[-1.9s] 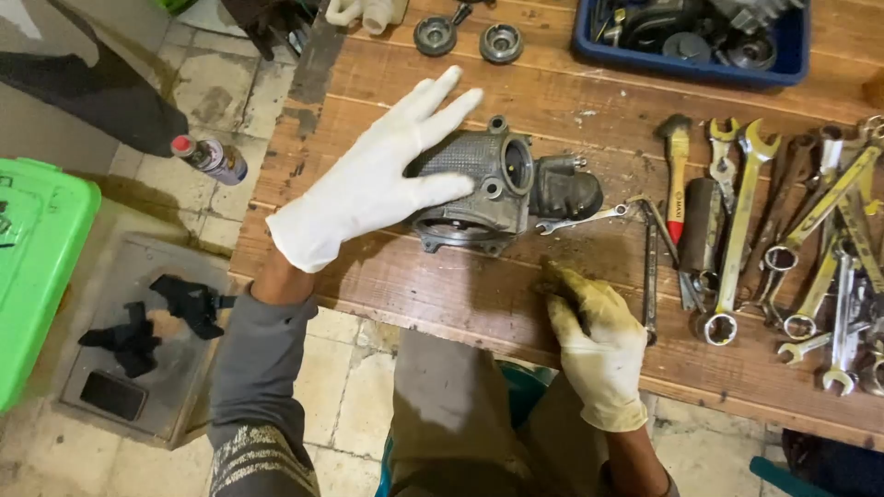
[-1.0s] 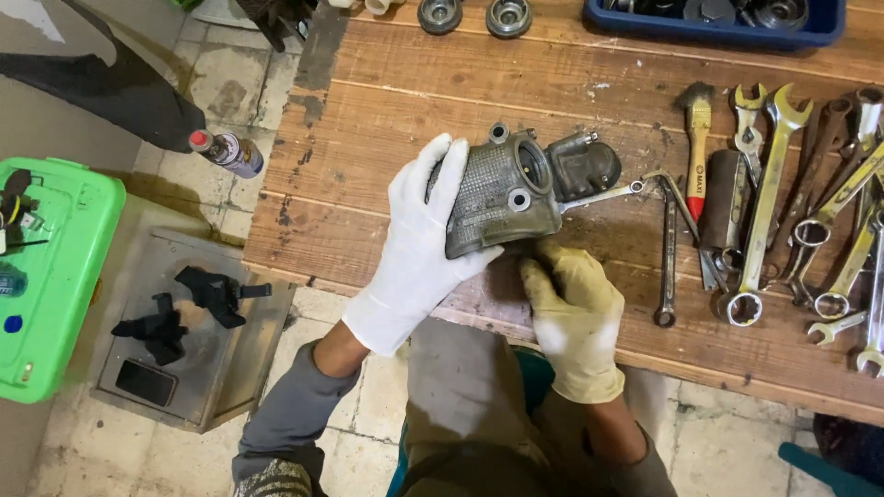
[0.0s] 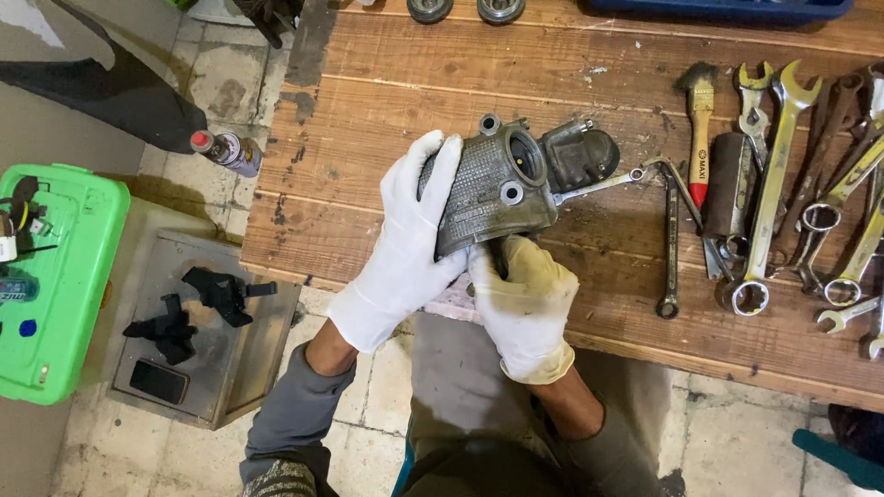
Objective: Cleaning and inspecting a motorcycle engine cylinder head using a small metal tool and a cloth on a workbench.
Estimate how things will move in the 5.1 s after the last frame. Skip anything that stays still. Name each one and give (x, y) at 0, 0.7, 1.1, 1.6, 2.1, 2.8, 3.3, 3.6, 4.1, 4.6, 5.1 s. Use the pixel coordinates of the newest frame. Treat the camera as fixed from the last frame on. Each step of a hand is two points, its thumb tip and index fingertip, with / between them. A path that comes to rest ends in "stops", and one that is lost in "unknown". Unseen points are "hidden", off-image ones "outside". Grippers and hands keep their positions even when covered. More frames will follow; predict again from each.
grey metal cylinder head with black intake elbow: (497, 186) (489, 190) (487, 188) (484, 178) (465, 178) (447, 190) (442, 187) (436, 184) (439, 175) stops
small silver combination wrench: (597, 188) (597, 188) (597, 188) (597, 188) (597, 188) (558, 226) (565, 245) (588, 257) (605, 196) (576, 186) (573, 184)
left hand: (461, 253)/(458, 142) (472, 263)/(407, 140) (466, 247)/(405, 149) (447, 230)/(402, 128) (412, 214)/(398, 97) (368, 215)/(388, 103) (467, 243)/(333, 164) (453, 230)/(327, 150) (454, 234)/(338, 140) (452, 233)/(350, 144) (451, 233)/(351, 145)
right hand: (483, 242)/(494, 273) (552, 248)/(564, 243) (540, 264)/(560, 217) (558, 276)/(580, 224) (628, 289)/(649, 254) (593, 218)/(559, 201) (593, 223)/(590, 236) (630, 213)/(637, 239) (661, 188)/(645, 185) (619, 165)/(599, 162) (606, 154)/(597, 155)

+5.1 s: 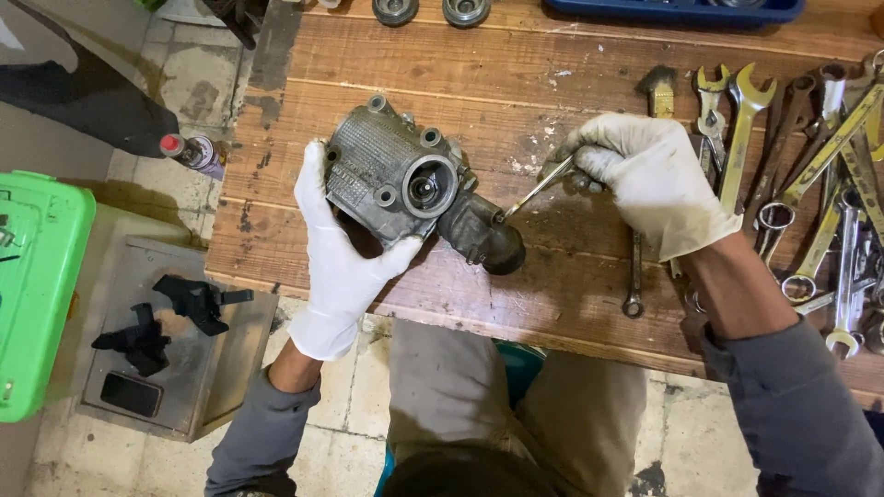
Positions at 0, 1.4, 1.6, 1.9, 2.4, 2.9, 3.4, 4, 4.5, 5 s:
small silver combination wrench: (541, 185) (528, 182) (528, 177) (527, 178) (535, 180) (542, 183) (550, 185) (531, 181) (489, 229) (551, 189)
right hand: (572, 155)/(563, 157) (549, 150)/(526, 149) (530, 147)/(516, 128) (527, 138)/(506, 159) (432, 256)/(417, 232) (537, 268)/(466, 225) (581, 139)/(577, 154) (541, 138)/(525, 146) (435, 280)/(404, 245) (589, 149)/(558, 128)

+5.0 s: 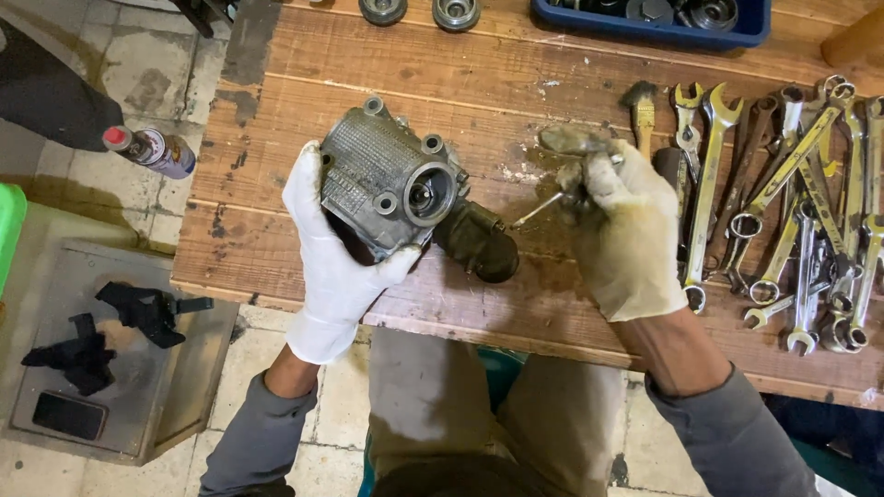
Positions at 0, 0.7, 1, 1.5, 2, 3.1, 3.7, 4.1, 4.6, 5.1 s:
small silver combination wrench: (555, 199) (526, 207) (515, 177) (545, 188) (574, 199) (527, 180) (559, 211) (546, 202) (533, 202) (532, 202)
right hand: (594, 161)/(561, 139) (544, 182)/(513, 182) (482, 167)/(483, 186) (512, 265)/(457, 225) (618, 163)/(596, 144) (515, 194)/(479, 163) (600, 175)/(569, 182) (579, 175)/(563, 164) (556, 180)/(554, 183) (561, 171)/(517, 163)

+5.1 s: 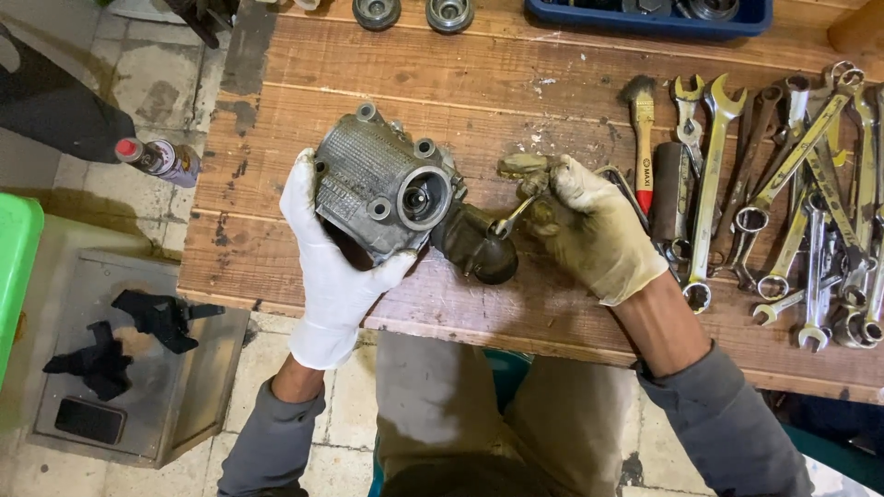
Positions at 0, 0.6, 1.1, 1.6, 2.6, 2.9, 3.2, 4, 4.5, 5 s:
small silver combination wrench: (526, 203) (524, 210) (541, 211) (566, 212) (529, 199) (493, 241) hidden hidden (546, 199) (546, 199)
left hand: (414, 250)/(303, 164) (414, 250)/(303, 165) (412, 250)/(301, 164) (413, 250)/(303, 164) (416, 250)/(304, 163) (398, 239)/(300, 165) (414, 250)/(301, 163) stops
right hand: (554, 171)/(511, 164) (537, 213)/(505, 183) (441, 228)/(405, 170) (599, 178)/(575, 152) (550, 175)/(516, 155) (440, 274)/(387, 247) (521, 251)/(467, 222) (536, 202)/(540, 188) (498, 233)/(517, 240) (520, 231)/(523, 252)

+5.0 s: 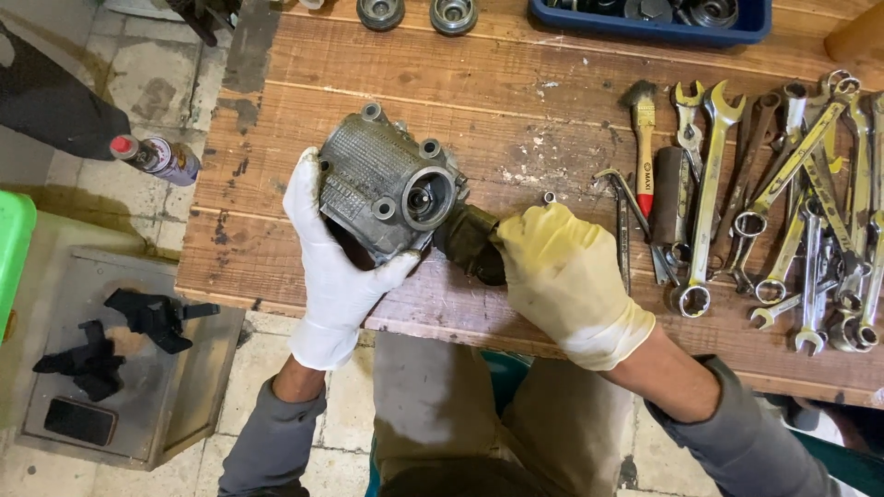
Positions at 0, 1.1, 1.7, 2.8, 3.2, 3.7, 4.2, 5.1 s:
grey metal cylinder head with black intake elbow: (399, 188) (398, 189) (407, 174) (423, 154) stops
small silver combination wrench: (550, 202) hidden (561, 219) (571, 207) (551, 221) (539, 226) (449, 236) (537, 224)
left hand: (418, 250)/(309, 162) (420, 251)/(309, 163) (413, 240)/(317, 127) (491, 237)/(491, 198) (495, 237)/(492, 201) (495, 237)/(491, 200) (480, 238)/(467, 233) (494, 237)/(489, 202)
right hand: (523, 232)/(526, 254) (521, 221)/(528, 229) (574, 221)/(583, 209) (581, 193)/(555, 187) (566, 213)/(544, 190) (553, 223)/(534, 201) (486, 227)/(460, 221) (556, 206)/(537, 195)

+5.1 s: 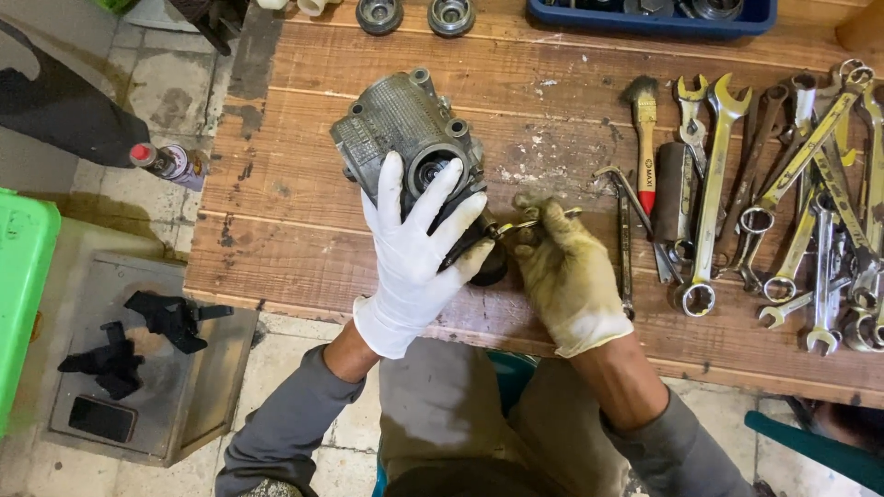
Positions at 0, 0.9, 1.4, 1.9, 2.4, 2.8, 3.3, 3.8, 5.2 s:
small silver combination wrench: (533, 222) (471, 274) (543, 216) (534, 221) (463, 260) (550, 220) (538, 226) (534, 228) (542, 209)
right hand: (552, 204)/(532, 193) (488, 274)/(452, 270) (559, 198)/(547, 198) (544, 210)/(533, 203) (488, 252)/(467, 257) (560, 201)/(544, 197) (554, 213)/(540, 202) (551, 218)/(533, 202) (543, 194)/(541, 206)

